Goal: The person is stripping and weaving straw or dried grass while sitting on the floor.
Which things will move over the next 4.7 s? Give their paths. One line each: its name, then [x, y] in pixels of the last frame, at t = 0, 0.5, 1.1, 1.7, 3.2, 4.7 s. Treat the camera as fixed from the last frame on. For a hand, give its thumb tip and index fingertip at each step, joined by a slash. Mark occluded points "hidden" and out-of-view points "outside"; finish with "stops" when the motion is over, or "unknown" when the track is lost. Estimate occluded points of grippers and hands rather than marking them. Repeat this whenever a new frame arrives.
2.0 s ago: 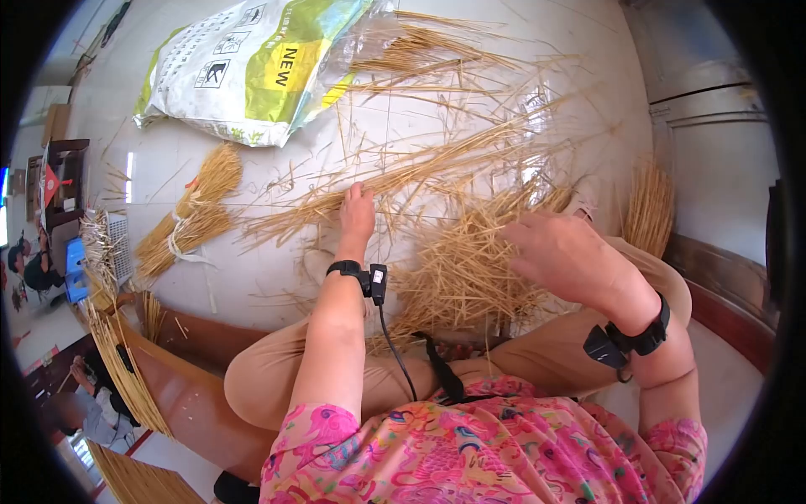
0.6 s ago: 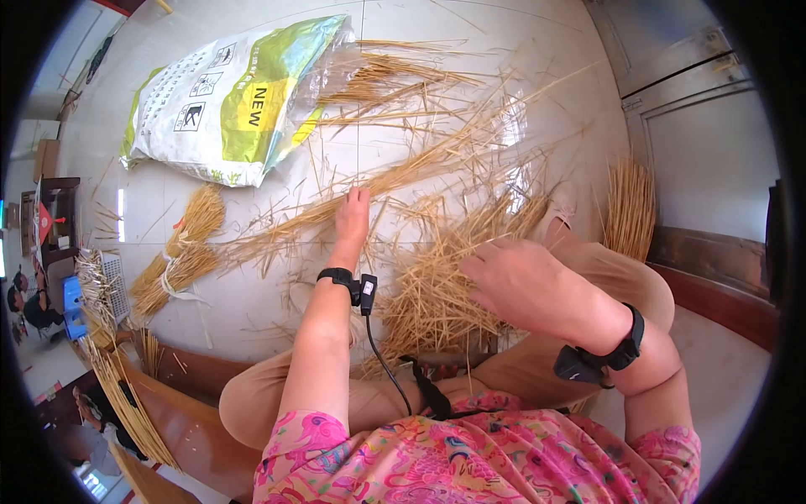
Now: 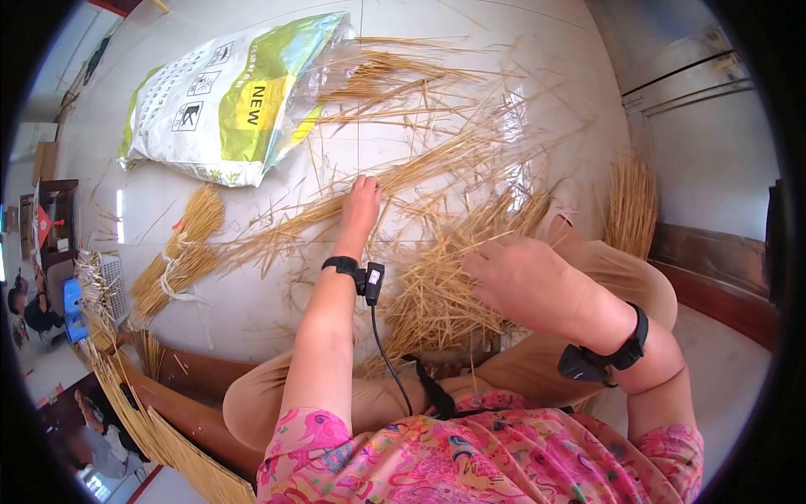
long straw stalk: hidden [408, 160] [358, 108] [283, 214] [328, 229] [326, 247]
left hand: [379, 192]/[376, 187] [406, 170]/[405, 168] [366, 169]/[374, 154] [300, 248]/[305, 229] [351, 259]/[368, 236] [342, 260]/[350, 234]
right hand: [489, 285]/[488, 275] [509, 282]/[507, 273] [478, 254]/[480, 236] [410, 346]/[403, 313] [407, 286]/[407, 299] [419, 270]/[417, 282]

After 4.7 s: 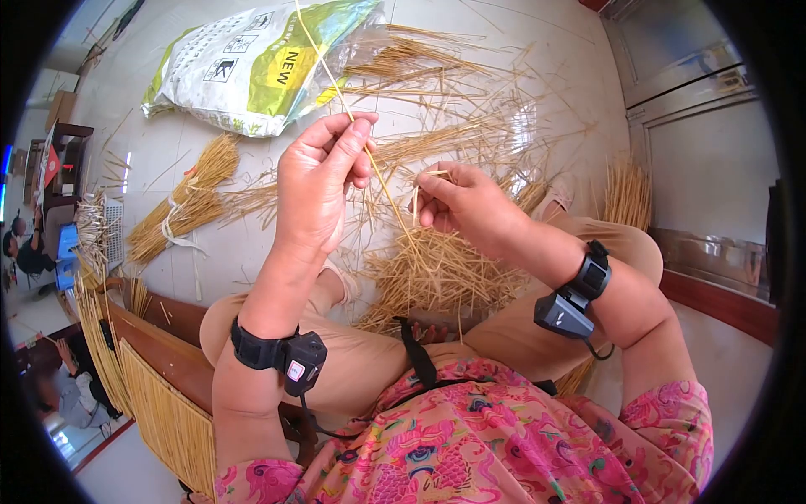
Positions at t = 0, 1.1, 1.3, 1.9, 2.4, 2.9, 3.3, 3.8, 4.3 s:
long straw stalk: [351, 118] [308, 120] [273, 119] [319, 123] [528, 71] [509, 70] [517, 66] [514, 64] [497, 58]
left hand: [363, 125]/[372, 116] [305, 106]/[310, 98] [257, 98]/[260, 89] [314, 110]/[322, 102] [405, 160]/[408, 149] [407, 152]/[410, 147] [413, 154]/[418, 152] [399, 142]/[405, 144] [405, 145]/[410, 148]
right hand: [421, 177]/[418, 191] [411, 239]/[423, 231] [434, 239]/[440, 238] [426, 185]/[428, 179] [501, 71]/[488, 70] [472, 109]/[463, 97] [489, 89]/[478, 96] [457, 131]/[460, 139] [445, 130]/[437, 129]

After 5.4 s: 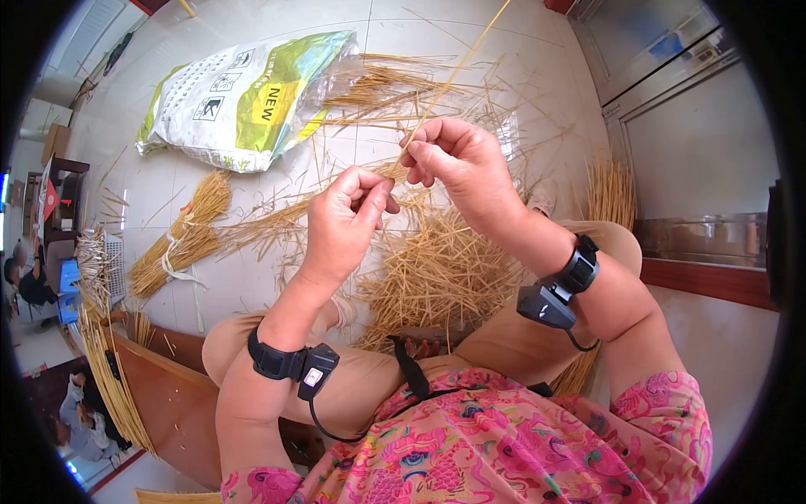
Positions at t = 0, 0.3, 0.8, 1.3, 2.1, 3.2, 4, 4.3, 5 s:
long straw stalk: [446, 88] [453, 87] [451, 89] [452, 86] [400, 81] [447, 89] [373, 82] [429, 84] [454, 86]
left hand: [385, 186]/[388, 191] [386, 187]/[390, 192] [389, 188]/[392, 195] [390, 188]/[393, 195] [362, 169]/[376, 176] [394, 179]/[403, 181] [361, 160]/[373, 165] [384, 175]/[390, 180] [393, 183]/[406, 190]
right hand: [413, 145]/[412, 150] [415, 148]/[411, 151] [415, 148]/[414, 151] [418, 145]/[416, 151] [428, 238]/[443, 235] [415, 153]/[413, 158] [402, 192]/[411, 191] [400, 165]/[400, 163] [405, 164]/[410, 177]

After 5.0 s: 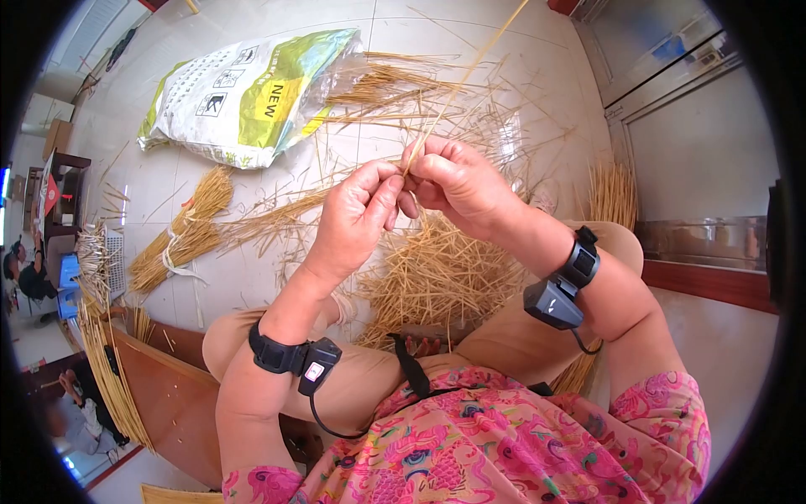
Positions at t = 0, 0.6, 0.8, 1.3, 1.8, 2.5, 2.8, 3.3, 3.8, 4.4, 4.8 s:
long straw stalk: [460, 84] [465, 82] [469, 82] [467, 79] [370, 85] [279, 113] [282, 126] [294, 111] [301, 103] [264, 122] [415, 104]
left hand: [398, 180]/[410, 187] [394, 179]/[398, 182] [396, 182]/[397, 186] [393, 178]/[401, 186] [391, 168]/[391, 154] [359, 151]/[364, 153] [286, 132]/[292, 130] [325, 140]/[337, 139] [348, 150]/[354, 153] [276, 132]/[284, 136] [307, 145]/[310, 134]
right hand: [410, 161]/[415, 173] [409, 161]/[413, 169] [408, 166]/[411, 172] [409, 165]/[412, 171] [402, 188]/[412, 188] [399, 165]/[408, 176] [410, 176]/[418, 187] [373, 181]/[372, 177] [370, 165]/[372, 175] [394, 194]/[391, 195] [396, 127]/[390, 111]

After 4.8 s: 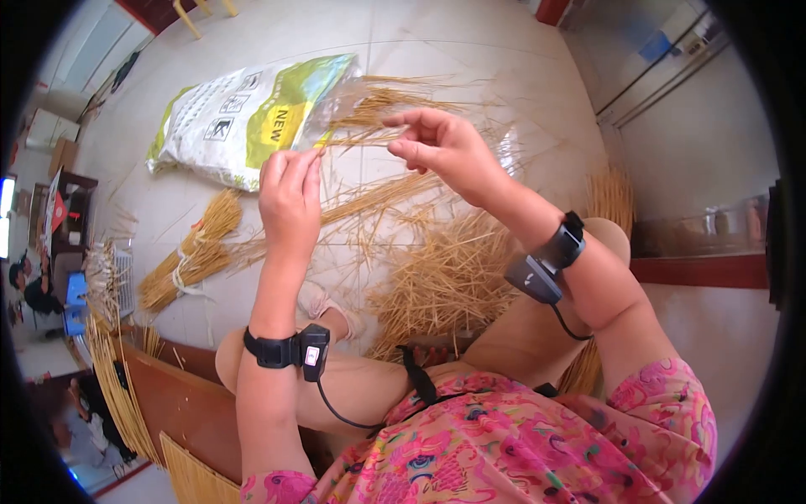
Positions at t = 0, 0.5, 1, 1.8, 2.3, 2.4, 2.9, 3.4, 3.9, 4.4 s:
long straw stalk: [409, 123] [495, 93] [485, 91] [480, 82] [479, 93] [470, 86] [480, 81] [487, 84] [476, 82] [466, 80]
left hand: [315, 163]/[318, 153] [313, 190]/[316, 182] [343, 183]/[342, 177] [341, 188]/[343, 183] [347, 189]/[347, 184] [342, 187]/[342, 182] [345, 190]/[344, 184] [351, 191]/[352, 187] [356, 188]/[359, 187] [358, 192]/[362, 194]
right hand: [393, 144]/[388, 130] [465, 105]/[452, 105] [458, 108]/[446, 105] [483, 87]/[478, 87] [420, 177]/[424, 179] [434, 131]/[431, 133] [486, 83]/[477, 83] [490, 89]/[485, 96] [418, 202]/[416, 203] [465, 93]/[455, 96]

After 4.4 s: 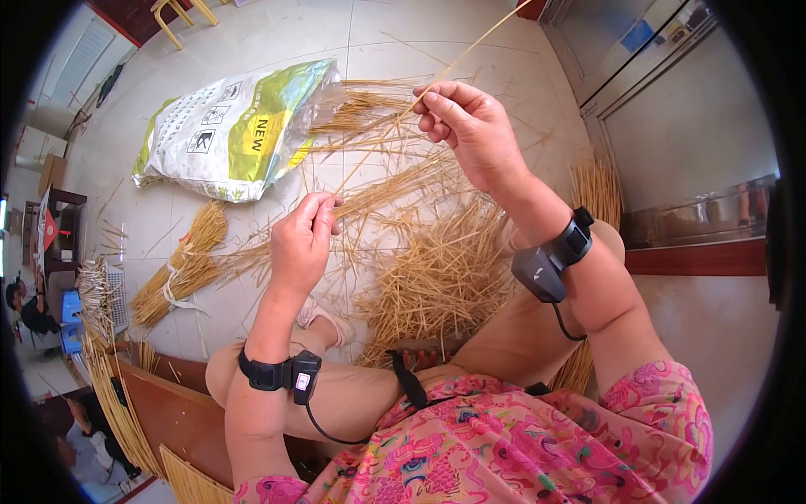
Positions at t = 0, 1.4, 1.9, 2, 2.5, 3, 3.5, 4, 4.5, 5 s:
long straw stalk: [435, 82] [445, 85] [448, 87] [445, 85] [451, 86] [432, 87] [434, 90] [447, 91] stops
left hand: [330, 203]/[336, 205] [328, 206]/[330, 198] [328, 205]/[331, 199] [328, 204]/[331, 198] [327, 204]/[329, 198] [333, 205]/[340, 206] [343, 211]/[350, 217] [331, 206]/[330, 196] stops
right hand: [433, 95]/[423, 99] [451, 84]/[444, 86] [449, 92]/[444, 94] [451, 88]/[442, 88] [458, 84]/[451, 94] [393, 217]/[391, 210] [428, 102]/[419, 111] [444, 100]/[435, 108] stops

